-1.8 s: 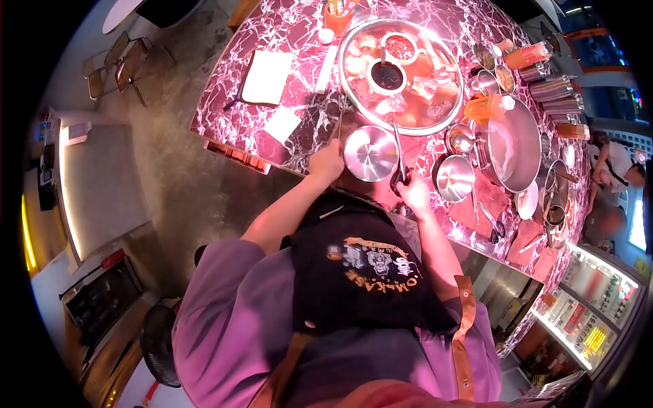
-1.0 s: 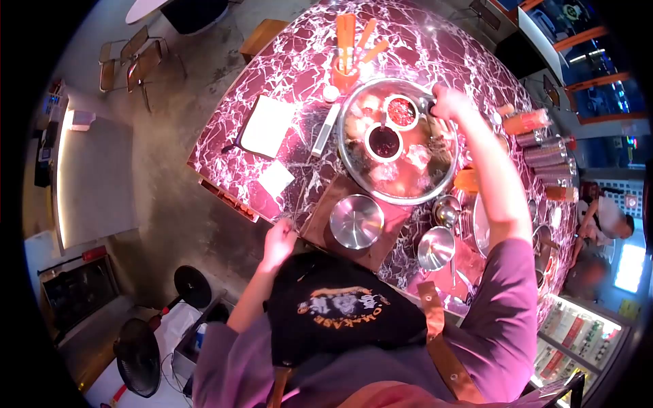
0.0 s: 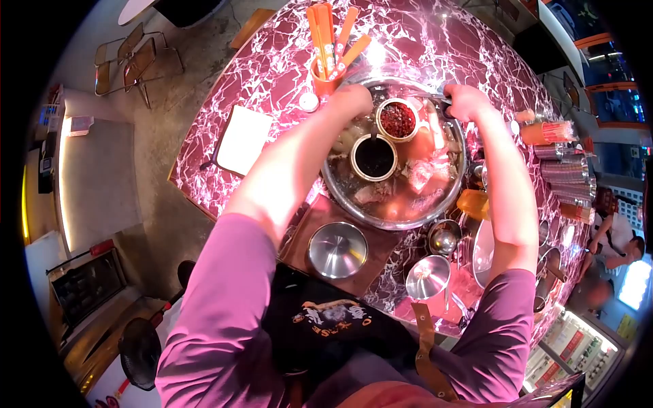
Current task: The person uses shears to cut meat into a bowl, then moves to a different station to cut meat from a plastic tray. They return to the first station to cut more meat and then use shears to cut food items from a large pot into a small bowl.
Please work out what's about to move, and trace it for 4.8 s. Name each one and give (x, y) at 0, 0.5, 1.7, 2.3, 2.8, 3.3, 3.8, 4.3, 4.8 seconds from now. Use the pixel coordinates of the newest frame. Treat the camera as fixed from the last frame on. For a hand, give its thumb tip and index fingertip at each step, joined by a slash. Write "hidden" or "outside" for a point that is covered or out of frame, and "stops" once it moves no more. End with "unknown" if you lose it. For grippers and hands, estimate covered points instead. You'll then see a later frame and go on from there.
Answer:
black-handled kitchen shears: (434, 97) (445, 103) (439, 113) (434, 112) (425, 114) (423, 107) (437, 187) (362, 288) (357, 296)
thin metal meat fork: (354, 123) (378, 94) (386, 97) (388, 97) (383, 102) (380, 100) (362, 129) (317, 263) (310, 261)
dark piece of cooked meat: hidden hidden (399, 87) (397, 88) (397, 94) (392, 91) (390, 128) (338, 246) (336, 247)
left hand: (361, 105)/(358, 106) (367, 102)/(370, 107) (377, 103)/(376, 105) (379, 102)/(377, 105) (377, 110)/(377, 109) (372, 108)/(373, 110) (348, 137)/(352, 134) (306, 270)/(310, 266) (298, 259)/(303, 263)
right hand: (452, 110)/(446, 95) (466, 128)/(464, 105) (451, 135)/(450, 117) (445, 136)/(447, 113) (436, 132)/(436, 107) (436, 129)/(437, 105) (439, 225)/(458, 194) (368, 316)/(376, 297) (363, 323)/(373, 300)

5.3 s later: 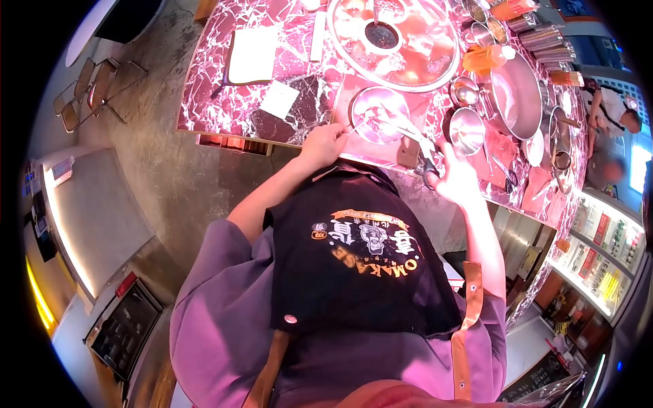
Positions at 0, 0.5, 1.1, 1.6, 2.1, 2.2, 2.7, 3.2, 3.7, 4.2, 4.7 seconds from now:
black-handled kitchen shears: (420, 142) (423, 154) (409, 140) (429, 130) (444, 24) (441, 22) (449, 40) (467, 35) (460, 27) (462, 29) (452, 27)
thin metal meat fork: (359, 124) (360, 131) (356, 135) (362, 123) (396, 81) (392, 63) outside (412, 7) (409, 3) (400, 2) (395, 2)
left hand: (346, 136)/(344, 134) (353, 141)/(353, 137) (339, 149)/(338, 146) (344, 128)/(342, 128) (372, 93)/(369, 95) (371, 74)/(368, 78) outside (407, 8)/(404, 10) (405, 5)/(403, 9) (395, 5)/(397, 6) (394, 6)/(392, 6)
right hand: (433, 173)/(441, 141) (424, 174)/(425, 157) (420, 158)/(415, 147) (452, 157)/(446, 129) (448, 28)/(453, 24) (447, 32)/(447, 27) (461, 54)/(460, 48) (478, 56)/(478, 41) (464, 39)/(470, 34) (464, 41)/(473, 36) (457, 43)/(464, 34)

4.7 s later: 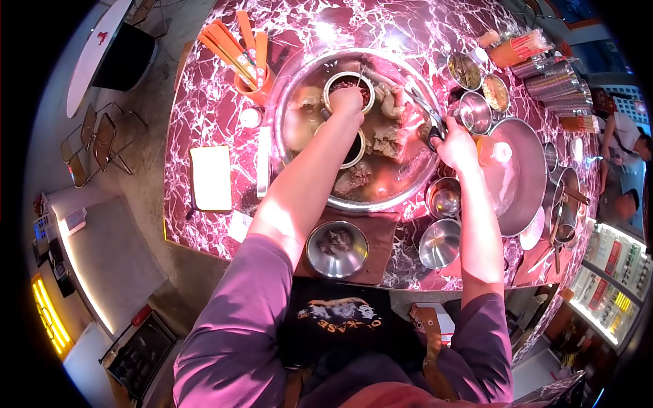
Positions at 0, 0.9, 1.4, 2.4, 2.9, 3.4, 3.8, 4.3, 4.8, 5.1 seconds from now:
black-handled kitchen shears: (431, 114) (429, 107) (430, 109) (418, 97) (420, 97) (415, 96) (406, 89) (401, 86) (406, 95) (410, 114)
thin metal meat fork: (360, 79) (362, 92) (377, 93) (375, 84) (374, 83) (372, 85) (375, 82) (369, 77) (359, 71) (347, 74)
long pale strip of meat: (380, 78) (380, 78) (383, 69) (375, 68) (374, 68) (367, 67) (368, 65) (374, 61) (377, 66) (370, 73)
left hand: (358, 86)/(357, 86) (350, 99)/(352, 99) (371, 96)/(370, 100) (367, 94)/(367, 96) (366, 93)/(369, 96) (364, 91)/(367, 95) (369, 92)/(371, 96) (362, 86)/(364, 90) (350, 83)/(350, 86) (333, 88)/(336, 89)
right hand: (435, 139)/(446, 120) (436, 131)/(443, 109) (434, 132)/(441, 110) (424, 121)/(431, 98) (424, 123)/(435, 97) (426, 120)/(427, 99) (416, 113)/(421, 89) (410, 107)/(414, 84) (412, 124)/(425, 98) (421, 146)/(428, 122)

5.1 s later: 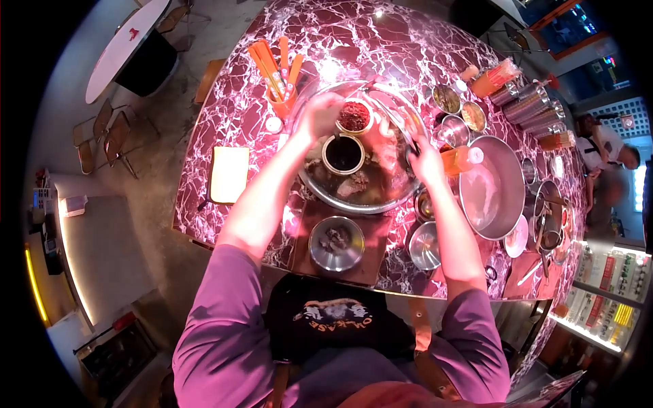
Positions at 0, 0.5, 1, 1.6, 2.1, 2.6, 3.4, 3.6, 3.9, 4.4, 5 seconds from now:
black-handled kitchen shears: (401, 130) (382, 249) (377, 270) (376, 270) (366, 264) (362, 263) (369, 278) (360, 271) (367, 282) (376, 280) (373, 249)
thin metal meat fork: (355, 94) (312, 218) (308, 238) (310, 238) (311, 241) (311, 248) (311, 254) (314, 259) (307, 255) (285, 236) (311, 214)
long pale strip of meat: (371, 94) (351, 211) (342, 235) (342, 236) (335, 235) (335, 241) stops
left hand: (344, 103)/(346, 105) (293, 217)/(297, 217) (294, 237)/(295, 241) (295, 236)/(296, 241) (297, 239)/(298, 243) (295, 249)/(296, 249) (295, 259)/(296, 259) (299, 264)/(300, 261) (291, 256)/(289, 256) (270, 251)/(271, 247) (307, 232)/(308, 230)
right hand: (410, 154)/(415, 136) (396, 281)/(401, 250) (397, 299)/(399, 272) (396, 298)/(395, 273) (382, 289)/(382, 266) (377, 286)/(378, 264) (384, 308)/(390, 284) (369, 296)/(377, 274) (387, 313)/(390, 290) (379, 304)/(385, 285) (370, 266)/(376, 252)

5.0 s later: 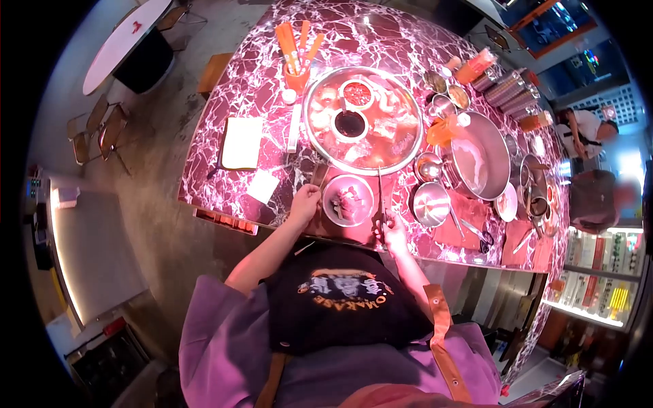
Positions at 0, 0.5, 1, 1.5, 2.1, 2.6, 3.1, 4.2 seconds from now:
black-handled kitchen shears: (381, 207) (400, 124) (401, 131) (376, 202) (374, 214) (380, 206) (379, 207) (376, 201)
thin metal meat fork: (323, 173) (323, 175) (321, 175) hidden hidden (310, 191) (310, 191) hidden
left hand: (319, 192)/(319, 190) (317, 193)/(319, 193) (316, 193)/(316, 192) (317, 191)/(316, 189) (338, 192)/(340, 179) (250, 141)/(248, 143) (245, 140)/(238, 135) (210, 197)/(210, 220)
right hand: (379, 223)/(384, 211) (414, 122)/(414, 110) (412, 127)/(412, 121) (377, 232)/(388, 214) (372, 227)/(390, 204) (370, 226)/(383, 211) stops

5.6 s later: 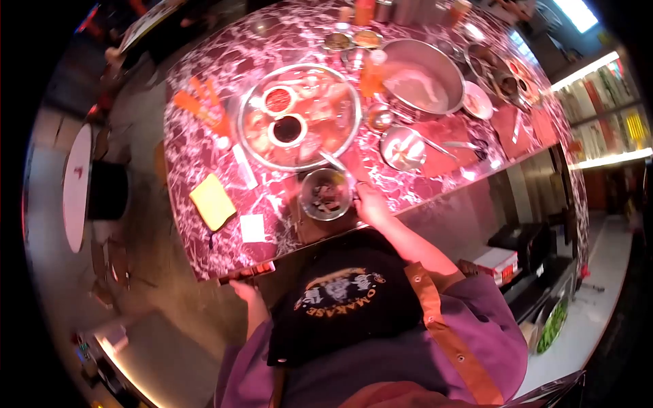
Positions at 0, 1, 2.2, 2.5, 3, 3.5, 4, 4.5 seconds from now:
small round mesh strainer: hidden (511, 86) (424, 65) (415, 63) (396, 67) hidden hidden hidden
left hand: (226, 279)/(234, 273) (329, 256)/(332, 260) (416, 303)/(418, 302) (461, 289)/(462, 290) (448, 289)/(449, 287) (473, 271)/(474, 268) (482, 316)/(479, 315) (490, 310)/(489, 309)
right hand: (357, 201)/(356, 186) (511, 126)/(519, 128) (437, 43)/(435, 44) (422, 35)/(422, 36) (407, 42)/(405, 42) (415, 51)/(409, 48) (448, 125)/(445, 119) (504, 142)/(508, 142)

